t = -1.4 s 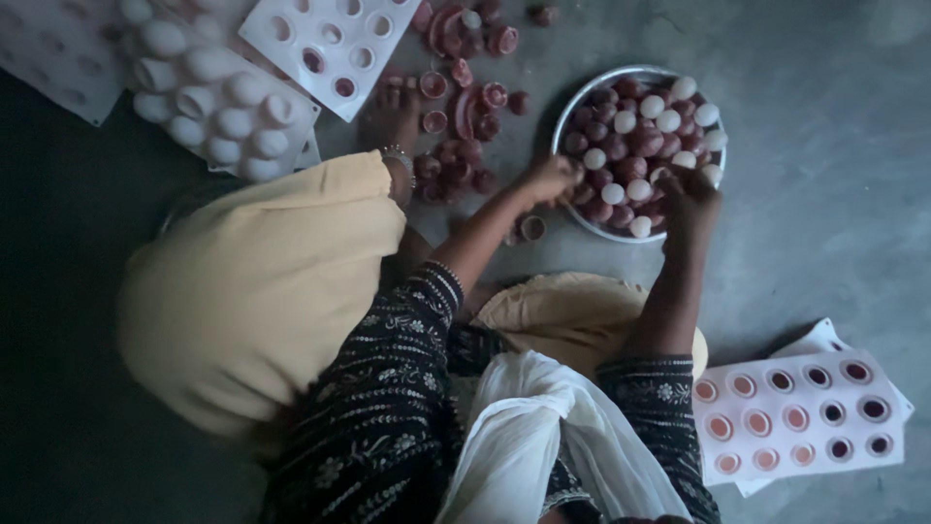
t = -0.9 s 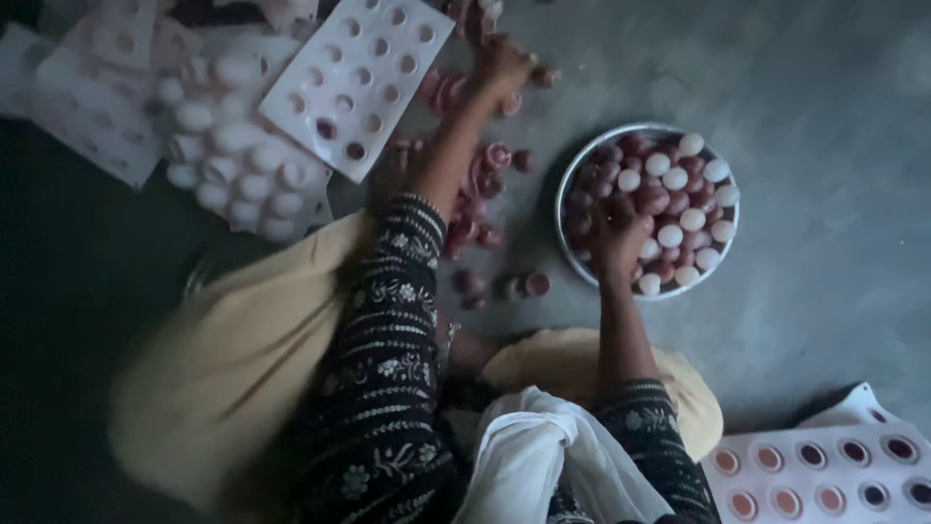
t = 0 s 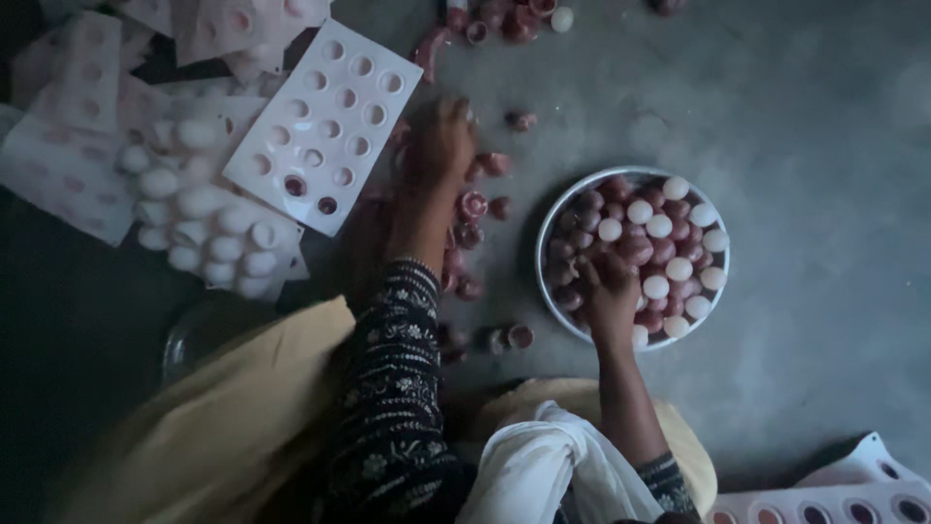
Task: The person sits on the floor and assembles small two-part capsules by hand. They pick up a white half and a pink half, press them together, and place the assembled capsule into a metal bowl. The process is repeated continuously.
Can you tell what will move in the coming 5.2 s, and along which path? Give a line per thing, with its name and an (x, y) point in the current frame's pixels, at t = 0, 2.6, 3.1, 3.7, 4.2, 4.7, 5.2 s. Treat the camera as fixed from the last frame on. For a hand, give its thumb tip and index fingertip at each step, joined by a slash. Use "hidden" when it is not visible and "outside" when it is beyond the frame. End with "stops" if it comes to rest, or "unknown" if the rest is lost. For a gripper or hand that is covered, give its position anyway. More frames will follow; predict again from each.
small white ball: (561, 19) hidden (448, 28) (495, 55) (509, 171) (493, 285) (535, 260)
right hand: (580, 262)/(582, 259) (586, 266)/(569, 263) (587, 272)/(572, 270) (591, 275)/(575, 273) (602, 269)/(589, 263) (637, 294)/(634, 276) (629, 310)/(631, 307)

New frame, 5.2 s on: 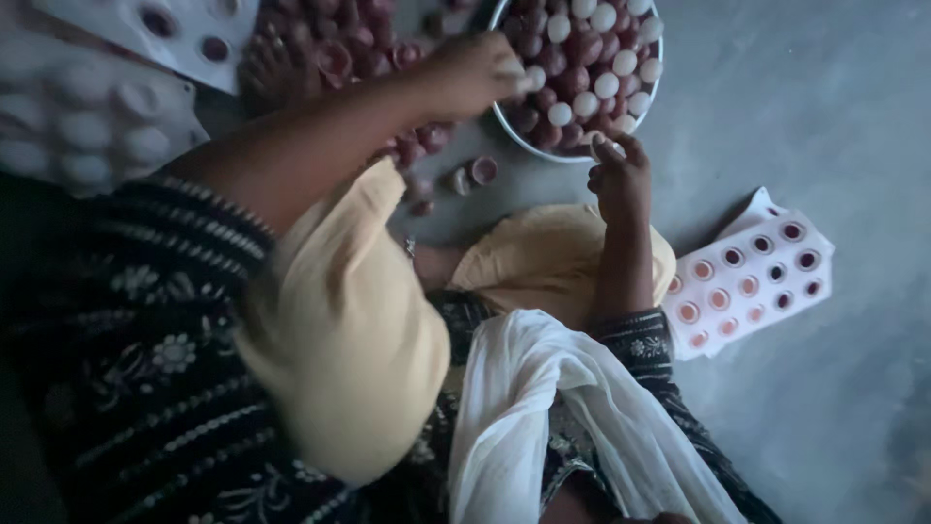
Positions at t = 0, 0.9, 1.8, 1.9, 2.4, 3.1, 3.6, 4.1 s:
small white ball: (512, 73) (475, 86) (460, 82) (461, 85) (464, 91) (455, 135) (514, 138) (510, 90)
left hand: (524, 96)/(504, 91) (514, 128)/(490, 138) (504, 120)/(480, 124) (504, 121)/(480, 127) (503, 123)/(476, 137) (490, 179)/(471, 150) (493, 121)/(469, 125) (471, 136)/(476, 129)
right hand: (603, 135)/(601, 134) (564, 170)/(587, 142) (579, 160)/(582, 143) (565, 160)/(569, 136) (525, 168)/(547, 126) (491, 177)/(490, 136) (533, 133)/(539, 101) (517, 135)/(527, 105)

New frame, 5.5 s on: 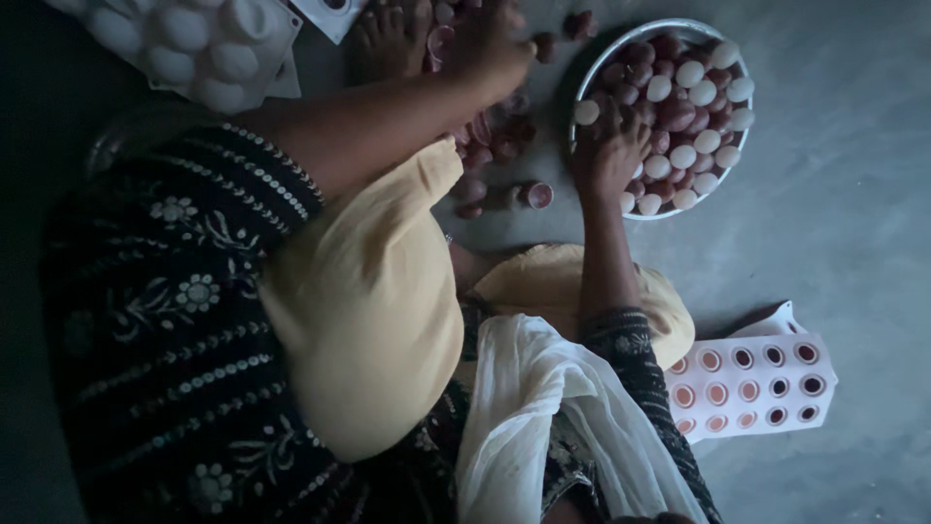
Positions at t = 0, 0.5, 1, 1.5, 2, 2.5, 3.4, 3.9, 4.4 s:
left hand: (531, 45)/(515, 16) (481, 35)/(473, 35) (503, 46)/(497, 35) (507, 53)/(504, 47) (507, 59)/(504, 51) (512, 62)/(508, 57) (516, 70)/(512, 69) (537, 88)/(527, 90) (536, 89)/(524, 93)
right hand: (589, 127)/(604, 95) (576, 146)/(584, 124) (576, 144)/(579, 142) (573, 171)/(573, 170) (630, 155)/(648, 152) (600, 146)/(611, 133) (623, 146)/(635, 131) (630, 165)/(648, 144) (567, 119)/(588, 89)

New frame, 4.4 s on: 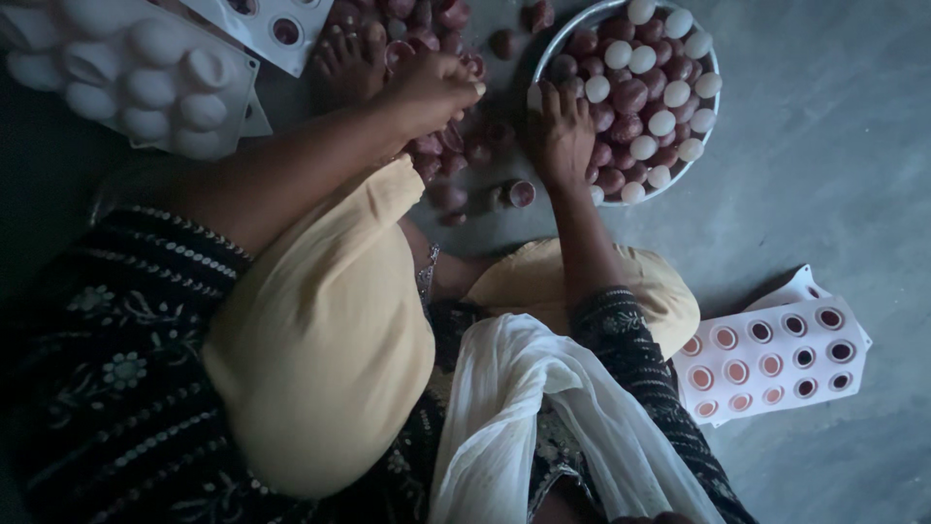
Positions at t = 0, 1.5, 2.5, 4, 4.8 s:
small white ball: hidden hidden hidden (501, 119) (483, 125)
small white ball: (618, 54) (618, 54) (618, 54) (618, 54) (584, 38)
left hand: (483, 91)/(474, 97) (486, 133)/(486, 138) (480, 145)/(494, 131) (500, 155)/(504, 127) (486, 162)/(489, 131)
right hand: (529, 113)/(543, 79) (639, 137)/(670, 130) (652, 101)/(693, 96) (521, 125)/(527, 109) (583, 41)/(593, 11)

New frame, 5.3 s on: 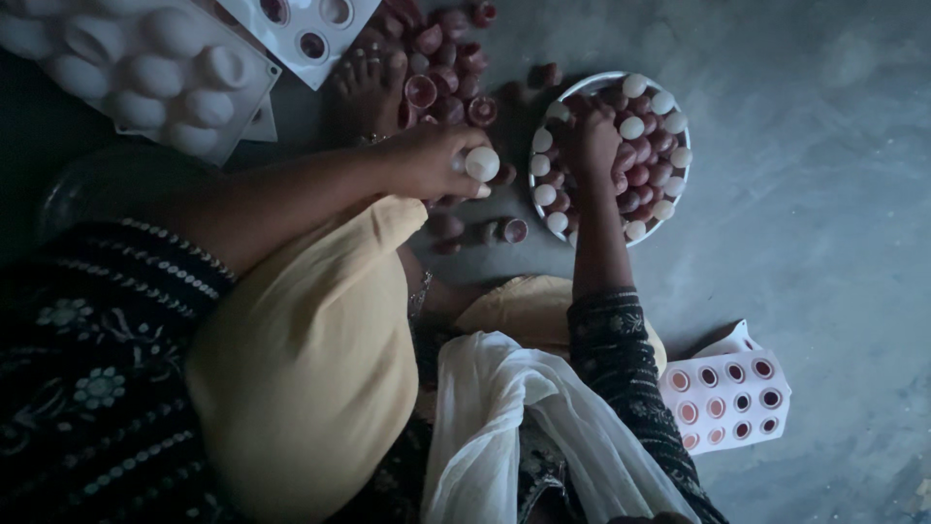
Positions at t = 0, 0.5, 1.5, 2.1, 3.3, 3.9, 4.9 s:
small white ball: (482, 163) (481, 163) (473, 163) (479, 162) (480, 155) (631, 86) (663, 108)
left hand: (483, 197)/(487, 162) (483, 193)/(485, 163) (475, 194)/(473, 166) (481, 194)/(477, 170) (484, 178)/(485, 149) (460, 178)/(478, 118) (494, 194)/(509, 163)
right hand: (552, 116)/(561, 94) (558, 108)/(567, 89) (557, 85)/(570, 72) (621, 106)/(643, 112) (501, 150)/(487, 130) (623, 77)/(642, 53) (628, 200)/(631, 191)

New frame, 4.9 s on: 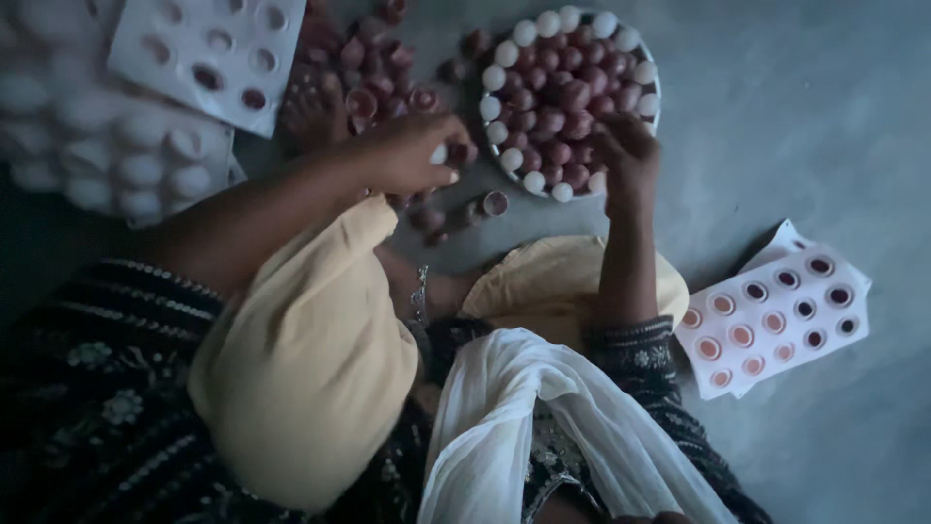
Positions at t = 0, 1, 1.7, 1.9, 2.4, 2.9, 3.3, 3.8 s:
small white ball: (439, 153) hidden (673, 137) (652, 147) (638, 152) (634, 156) (632, 155) (645, 150)
left hand: (455, 176)/(462, 141) (501, 185)/(495, 128) (483, 180)/(484, 130) (474, 178)/(480, 136) (480, 187)/(479, 156) (478, 189)/(477, 158) (468, 192)/(479, 157) (493, 181)/(526, 107)
right hand: (602, 132)/(603, 122) (606, 135)/(597, 119) (657, 140)/(675, 116) (632, 149)/(651, 124) (620, 154)/(642, 137) (621, 157)/(642, 146) (630, 145)/(644, 131) (510, 161)/(490, 135)

